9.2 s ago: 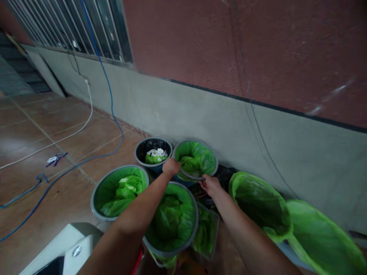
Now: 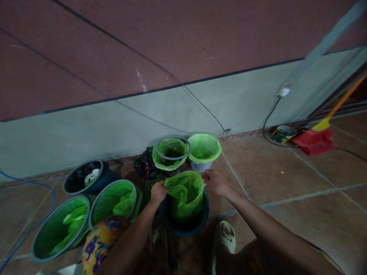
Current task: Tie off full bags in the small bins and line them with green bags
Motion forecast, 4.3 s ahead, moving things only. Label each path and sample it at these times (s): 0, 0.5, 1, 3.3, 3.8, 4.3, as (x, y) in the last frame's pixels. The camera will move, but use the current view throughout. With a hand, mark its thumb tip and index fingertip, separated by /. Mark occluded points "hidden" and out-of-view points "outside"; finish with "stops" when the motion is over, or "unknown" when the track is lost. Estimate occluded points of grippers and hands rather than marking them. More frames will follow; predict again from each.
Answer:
full green drawstring bag: (185, 196) (182, 199) (186, 209) (188, 210) (184, 205) (187, 205)
left hand: (163, 188)/(167, 188) (152, 181)/(154, 180) (183, 180)/(187, 172) (189, 201)/(190, 205) (179, 188)/(181, 196) (181, 197)/(184, 197)
right hand: (206, 181)/(202, 180) (208, 163)/(208, 162) (178, 191)/(176, 181) (183, 180)/(187, 187) (181, 190)/(184, 189) unknown

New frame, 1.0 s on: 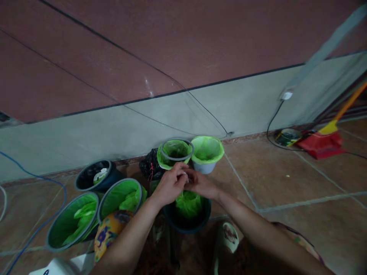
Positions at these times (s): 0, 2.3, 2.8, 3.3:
left hand: (186, 176)/(189, 169) (191, 199)/(193, 202) (183, 186)/(184, 193) (184, 194)/(186, 195)
right hand: (181, 187)/(179, 178) (186, 178)/(190, 185) (185, 188)/(187, 187) unknown

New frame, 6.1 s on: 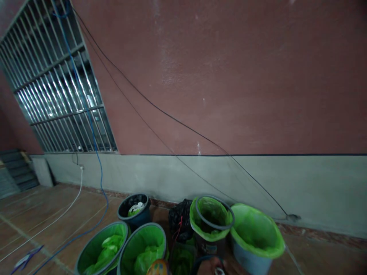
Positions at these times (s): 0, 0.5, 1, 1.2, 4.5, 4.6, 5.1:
full green drawstring bag: hidden outside outside outside (207, 256) (197, 230) (167, 196)

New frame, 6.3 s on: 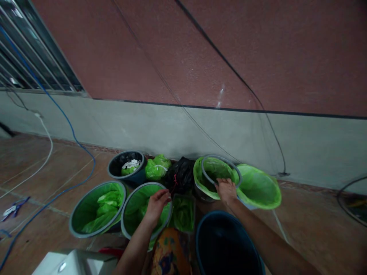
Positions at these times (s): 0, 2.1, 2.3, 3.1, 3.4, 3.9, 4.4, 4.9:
empty green bin liner: hidden (186, 202) (202, 196) (282, 270) outside outside outside outside
right hand: (216, 185)/(217, 182) (191, 189)/(191, 189) (211, 184)/(211, 180) unknown

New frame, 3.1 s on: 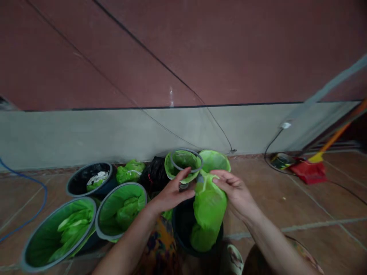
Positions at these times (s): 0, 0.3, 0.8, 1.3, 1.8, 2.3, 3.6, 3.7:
empty green bin liner: (207, 206) (238, 223) (244, 272) (218, 252) outside (184, 251) (188, 222) (190, 218)
left hand: (193, 193)/(192, 173) (222, 202)/(216, 203) (188, 239)/(202, 215) (166, 221)/(162, 211) (184, 238)/(186, 219) (156, 203)/(162, 203) (133, 221)/(133, 210) (134, 220)/(134, 211)

